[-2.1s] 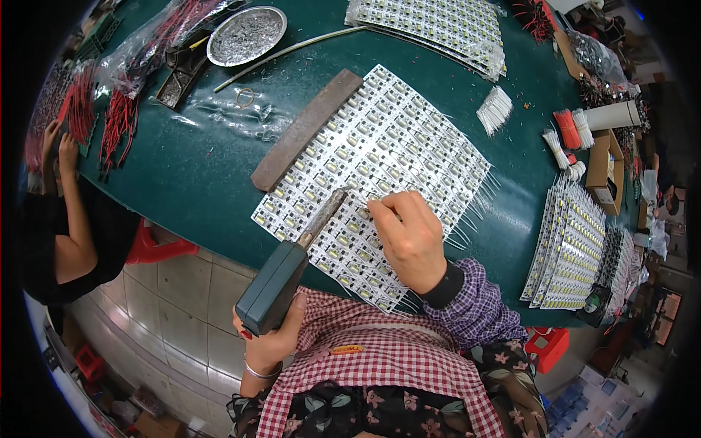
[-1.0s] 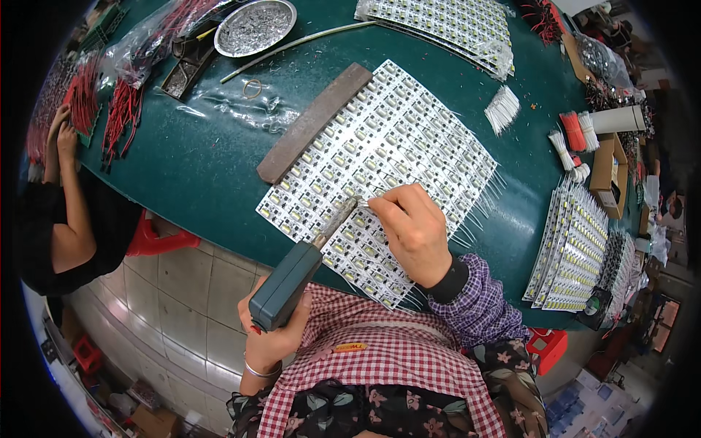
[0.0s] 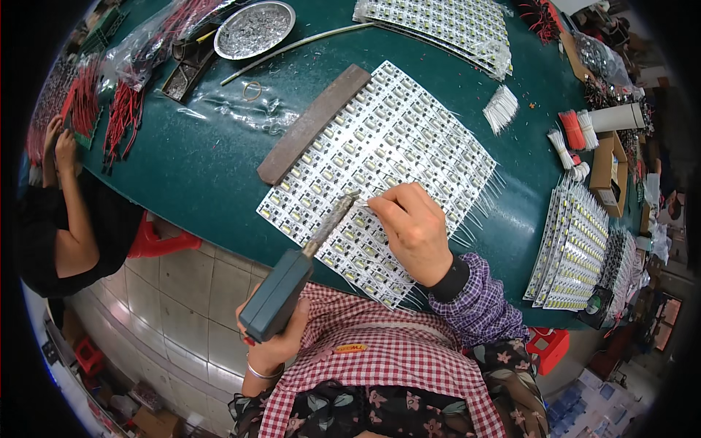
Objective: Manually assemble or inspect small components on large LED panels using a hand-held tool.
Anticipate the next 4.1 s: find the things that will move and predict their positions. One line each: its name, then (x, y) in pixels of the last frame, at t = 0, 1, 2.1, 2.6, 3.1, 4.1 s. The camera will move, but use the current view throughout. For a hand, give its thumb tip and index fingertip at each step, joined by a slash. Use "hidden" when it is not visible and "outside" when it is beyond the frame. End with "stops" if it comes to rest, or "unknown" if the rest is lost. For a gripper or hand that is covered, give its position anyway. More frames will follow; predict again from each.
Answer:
right hand: (382, 211)/(376, 202) (381, 227)/(377, 215) (370, 221)/(369, 214) (371, 223)/(370, 213) (382, 239)/(374, 225) (371, 222)/(364, 214)

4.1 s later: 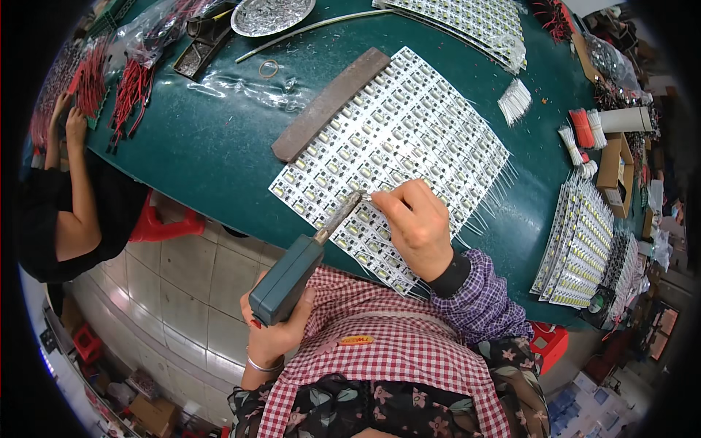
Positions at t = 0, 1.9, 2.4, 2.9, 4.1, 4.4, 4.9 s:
dark green soldering gun: (292, 273) (291, 276) (283, 282) (279, 285) (281, 287) (281, 288) (276, 289)
left hand: (309, 294)/(302, 282) (309, 297)/(299, 288) (304, 302)/(292, 290) (302, 302)/(290, 292) (299, 304)/(290, 292) (302, 305)/(292, 297) (298, 306)/(287, 297)
right hand: (385, 206)/(379, 197) (378, 224)/(374, 207) (377, 220)/(374, 207) (386, 227)/(383, 216) (380, 221)/(376, 211) (380, 221)/(376, 210) (370, 235)/(365, 222)

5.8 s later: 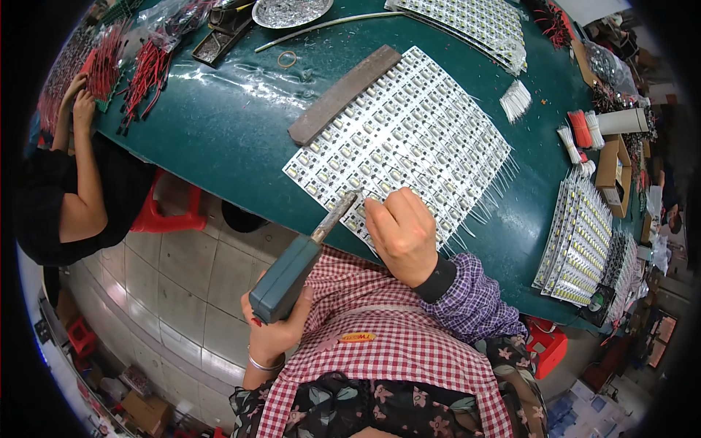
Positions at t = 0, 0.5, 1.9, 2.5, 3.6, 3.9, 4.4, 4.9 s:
dark green soldering gun: (290, 273) (282, 275) (288, 279) (278, 284) (282, 284) (273, 287) (283, 284) (273, 281)
left hand: (309, 291)/(300, 283) (304, 293)/(292, 284) (305, 300)/(295, 291) (300, 302)/(288, 293) (298, 302)/(290, 291) (292, 304)/(282, 289) (299, 301)/(290, 288) (295, 299)/(283, 286)

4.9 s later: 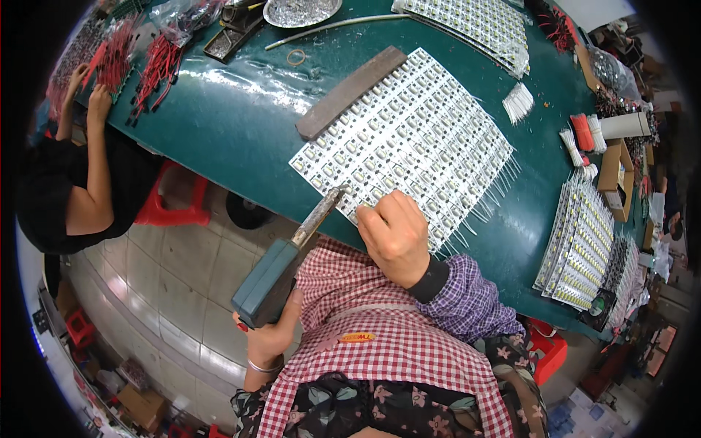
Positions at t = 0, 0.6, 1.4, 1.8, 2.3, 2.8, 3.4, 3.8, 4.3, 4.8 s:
dark green soldering gun: (273, 275) (224, 26) (227, 175) (238, 212) (276, 282) (291, 290) stops
small bunch of short white wires: hidden hidden (505, 113) (497, 109) (383, 218) (380, 228) (378, 229) (378, 229) (370, 240) (349, 217)
left hand: (294, 294)/(283, 280) (250, 50)/(242, 53) (260, 191)/(246, 173) (275, 234)/(254, 210) (301, 300)/(291, 286) (308, 308)/(300, 298) (306, 311)/(297, 300) stops
right hand: (366, 221)/(366, 214) (391, 224)/(389, 212) (506, 116)/(507, 117) (498, 118)/(499, 115) (371, 211)/(370, 205) (371, 217)/(368, 212) (371, 219)/(367, 213) (371, 219)/(367, 213) (362, 227)/(358, 221) (356, 223)/(354, 218)

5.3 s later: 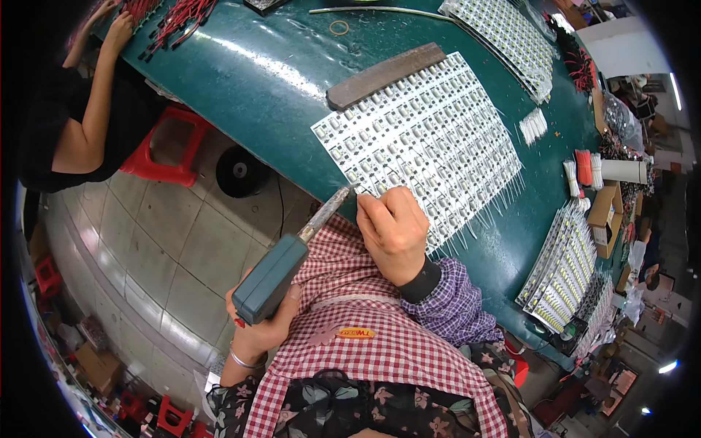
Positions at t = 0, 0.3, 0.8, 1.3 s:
dark green soldering gun: (277, 272) (275, 269) (259, 260) (270, 249)
small bunch of short white wires: (363, 197) (363, 197) (353, 185) (349, 177)
left hand: (294, 292)/(286, 278) (292, 291)/(284, 279) (281, 280)/(272, 269) (285, 271)/(275, 258)

